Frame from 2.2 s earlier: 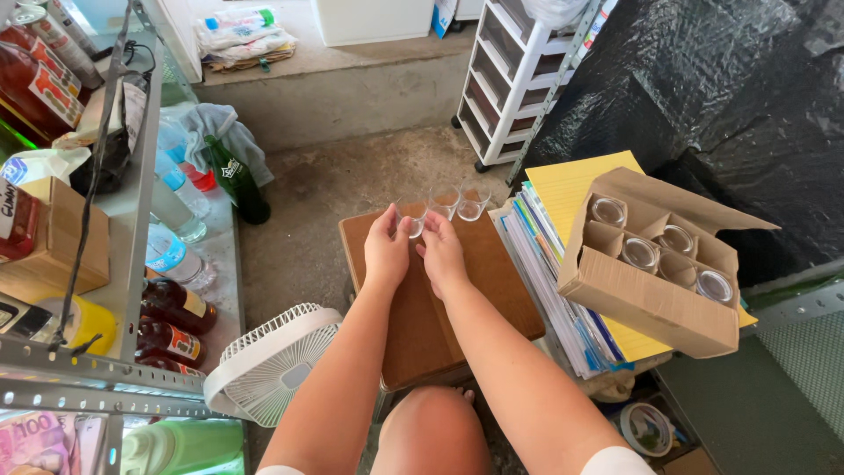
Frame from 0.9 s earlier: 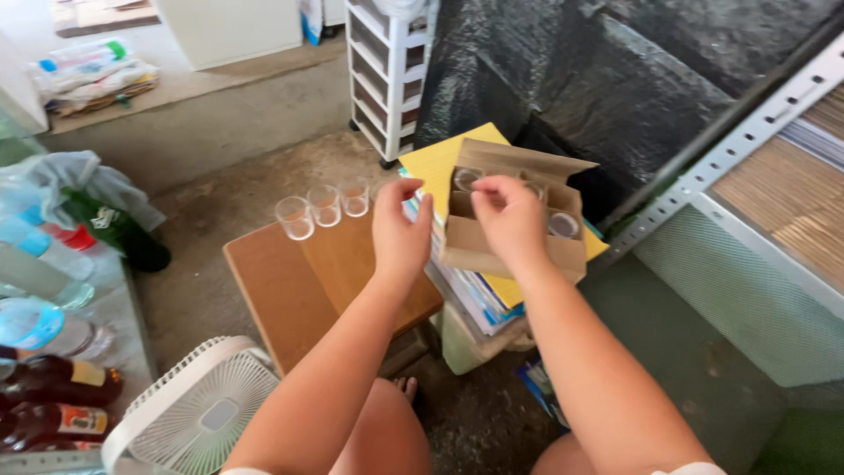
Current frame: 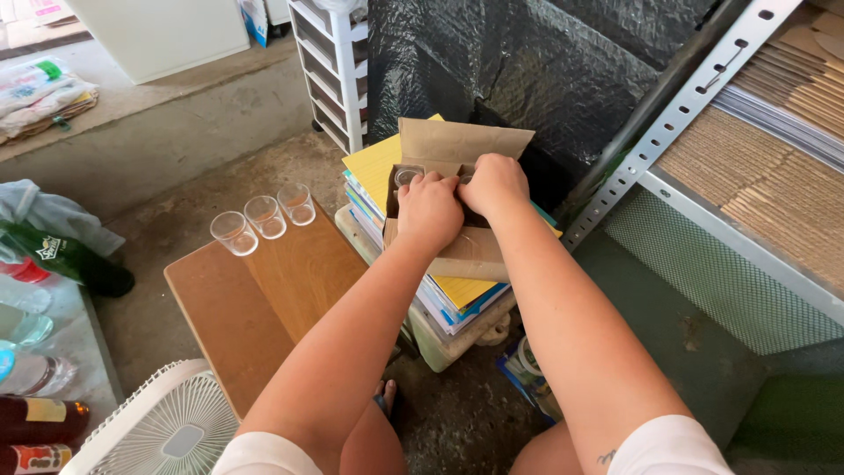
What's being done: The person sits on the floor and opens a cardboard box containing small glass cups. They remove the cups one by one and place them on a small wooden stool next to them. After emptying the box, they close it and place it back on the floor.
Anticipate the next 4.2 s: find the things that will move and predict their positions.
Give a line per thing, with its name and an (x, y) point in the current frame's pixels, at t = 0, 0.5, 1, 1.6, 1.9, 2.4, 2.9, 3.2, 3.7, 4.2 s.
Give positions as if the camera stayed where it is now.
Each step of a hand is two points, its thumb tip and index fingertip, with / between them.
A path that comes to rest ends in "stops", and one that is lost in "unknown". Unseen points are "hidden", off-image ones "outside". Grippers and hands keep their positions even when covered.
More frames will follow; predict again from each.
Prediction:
clear shot glass: hidden (496, 155) (400, 216) (200, 287) (184, 270) (190, 253) (188, 252) (191, 251) (192, 250) (200, 251)
left hand: (461, 188)/(460, 186) (461, 184)/(452, 168) (379, 222)/(367, 211) (218, 300)/(178, 281) (203, 283)/(163, 266) (208, 267)/(169, 249) (202, 265)/(160, 245) (204, 265)/(163, 244) (207, 268)/(161, 247) (216, 246)/(185, 235)
right hand: (460, 186)/(477, 181) (479, 161)/(499, 135) (399, 232)/(418, 208) (217, 318)/(219, 282) (198, 310)/(208, 265) (204, 295)/(209, 251) (206, 294)/(207, 249) (207, 295)/(208, 248) (209, 298)/(212, 251) (259, 261)/(251, 251)

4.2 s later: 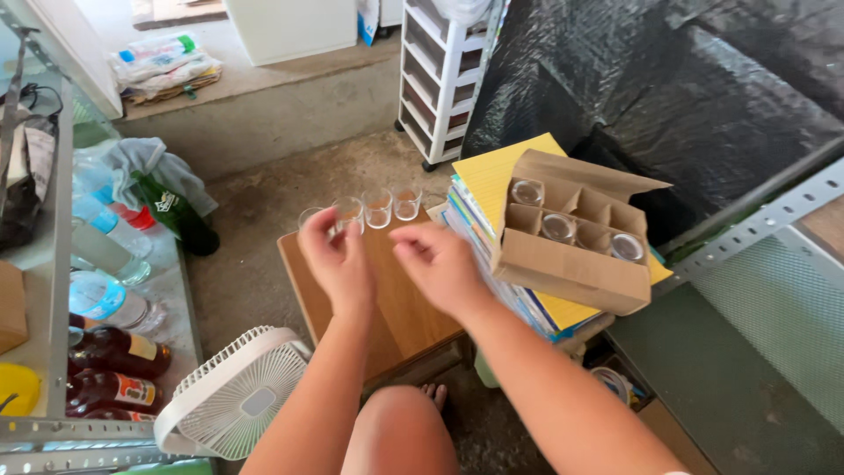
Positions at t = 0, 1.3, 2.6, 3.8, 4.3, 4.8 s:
clear shot glass: (526, 191) hidden (423, 247) (421, 227) stops
left hand: (353, 225)/(331, 211) (541, 174)/(526, 187) (422, 253)/(406, 238) (432, 243)/(407, 215) (432, 241)/(406, 222) (430, 269)/(407, 253)
right hand: (398, 246)/(391, 235) (544, 179)/(530, 185) (428, 273)/(452, 243) (428, 244)/(439, 227) (425, 247)/(438, 225) (429, 282)/(447, 246)

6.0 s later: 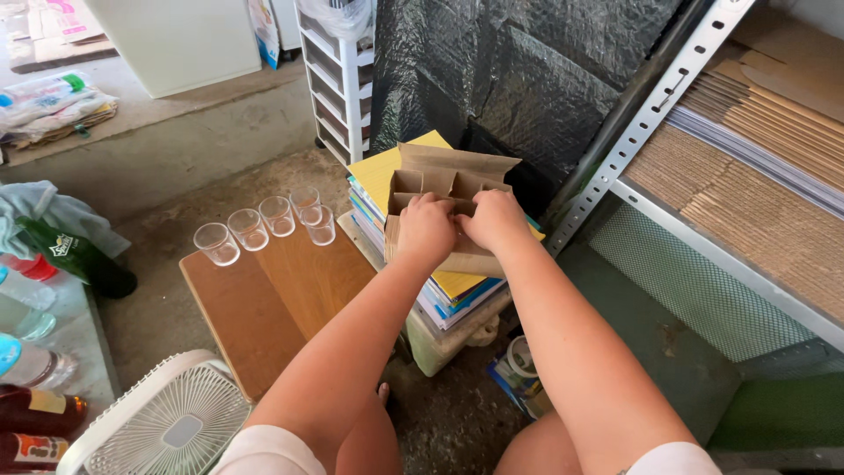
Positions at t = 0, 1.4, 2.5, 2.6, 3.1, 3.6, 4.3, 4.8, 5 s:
clear shot glass: hidden (459, 189) (286, 249) (284, 247) (283, 241) stops
left hand: (456, 219)/(453, 211) (452, 194)/(448, 173) (274, 259)/(263, 240) (273, 257)/(262, 238) (277, 250)/(260, 232) (283, 249)/(262, 230) (283, 250)/(262, 232) (284, 252)/(262, 232) (285, 256)/(265, 243)
right hand: (459, 217)/(475, 202) (463, 197)/(479, 167) (275, 266)/(298, 234) (272, 266)/(297, 232) (276, 265)/(298, 232) (281, 262)/(300, 231) (281, 265)/(300, 232) (282, 265)/(301, 235) (281, 271)/(302, 244)

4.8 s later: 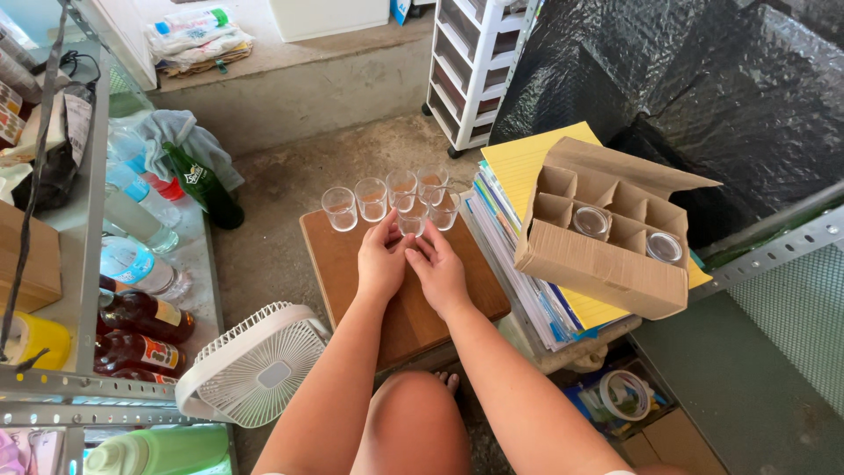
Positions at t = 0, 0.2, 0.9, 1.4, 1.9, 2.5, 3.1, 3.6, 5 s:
clear shot glass: (591, 222) (591, 222) hidden hidden (603, 204) (663, 179) (477, 228) (382, 240) (384, 230)
left hand: (410, 236)/(392, 209) (410, 240)/(391, 221) (583, 221)/(585, 213) (590, 223)/(590, 212) (582, 215)/(594, 200) (664, 198)/(600, 156) (494, 255)/(458, 205) (398, 261)/(367, 233) (388, 260)/(360, 243)
right hand: (409, 251)/(431, 221) (406, 256)/(428, 230) (582, 210)/(580, 195) (589, 224)/(600, 208) (591, 223)/(613, 197) (663, 204)/(697, 178) (483, 256)/(504, 233) (394, 269)/(403, 239) (398, 274)/(405, 248)

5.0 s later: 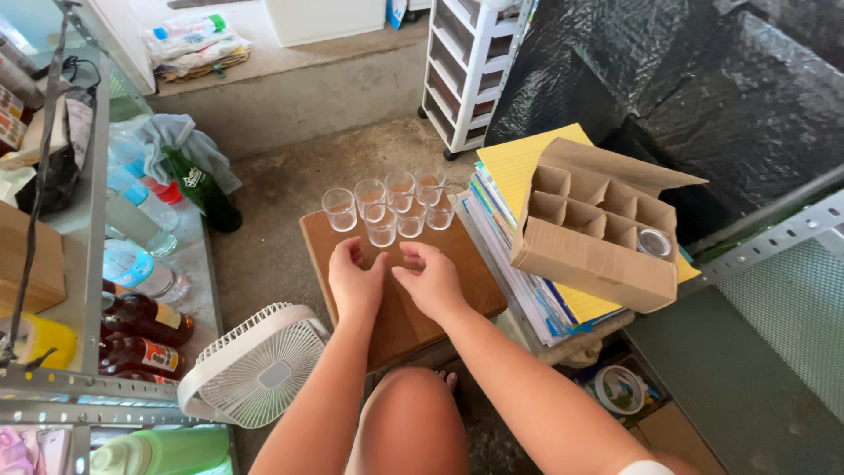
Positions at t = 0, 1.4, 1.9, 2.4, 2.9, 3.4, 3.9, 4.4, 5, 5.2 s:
clear shot glass: (653, 243) hidden (654, 228) (693, 210) (539, 239) (372, 263) (347, 247) (350, 239) stops
left hand: (387, 257)/(359, 241) (647, 252)/(653, 232) (647, 249)/(651, 233) (679, 227)/(653, 209) (538, 245)/(512, 209) (389, 285)/(356, 248) (359, 263)/(326, 234) (363, 254)/(331, 224) (364, 255)/(331, 226) (360, 266)/(320, 241)
right hand: (396, 271)/(403, 245) (657, 241)/(658, 224) (656, 244)/(662, 226) (716, 215)/(741, 196) (543, 258)/(567, 238) (381, 299)/(391, 265) (351, 288)/(365, 245) (355, 286)/(368, 241) (355, 289)/(371, 243) (367, 293)/(380, 256)

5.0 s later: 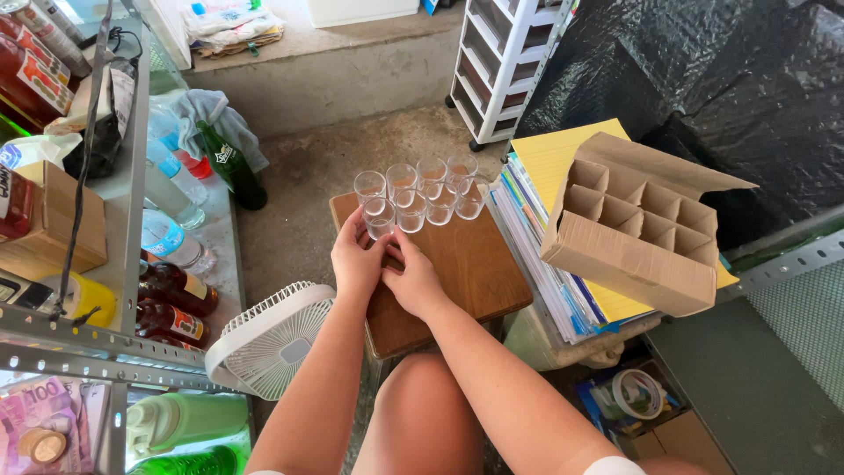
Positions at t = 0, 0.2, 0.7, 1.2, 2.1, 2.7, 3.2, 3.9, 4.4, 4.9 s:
left hand: (392, 239)/(362, 207) (388, 249)/(350, 222) (547, 257)/(528, 222) (597, 269)/(562, 229) (599, 248)/(576, 235) (614, 278)/(600, 204) (622, 290)/(665, 236) (606, 273)/(615, 247) (605, 269)/(613, 266) (556, 240)/(538, 243)
right hand: (383, 271)/(400, 228) (394, 276)/(409, 241) (712, 260)/(734, 250) (709, 303)/(724, 294) (722, 298)/(731, 291) (664, 301)/(674, 246) (662, 295)/(671, 246) (663, 294)/(699, 271) (675, 293)/(701, 288) (673, 343)/(719, 289)

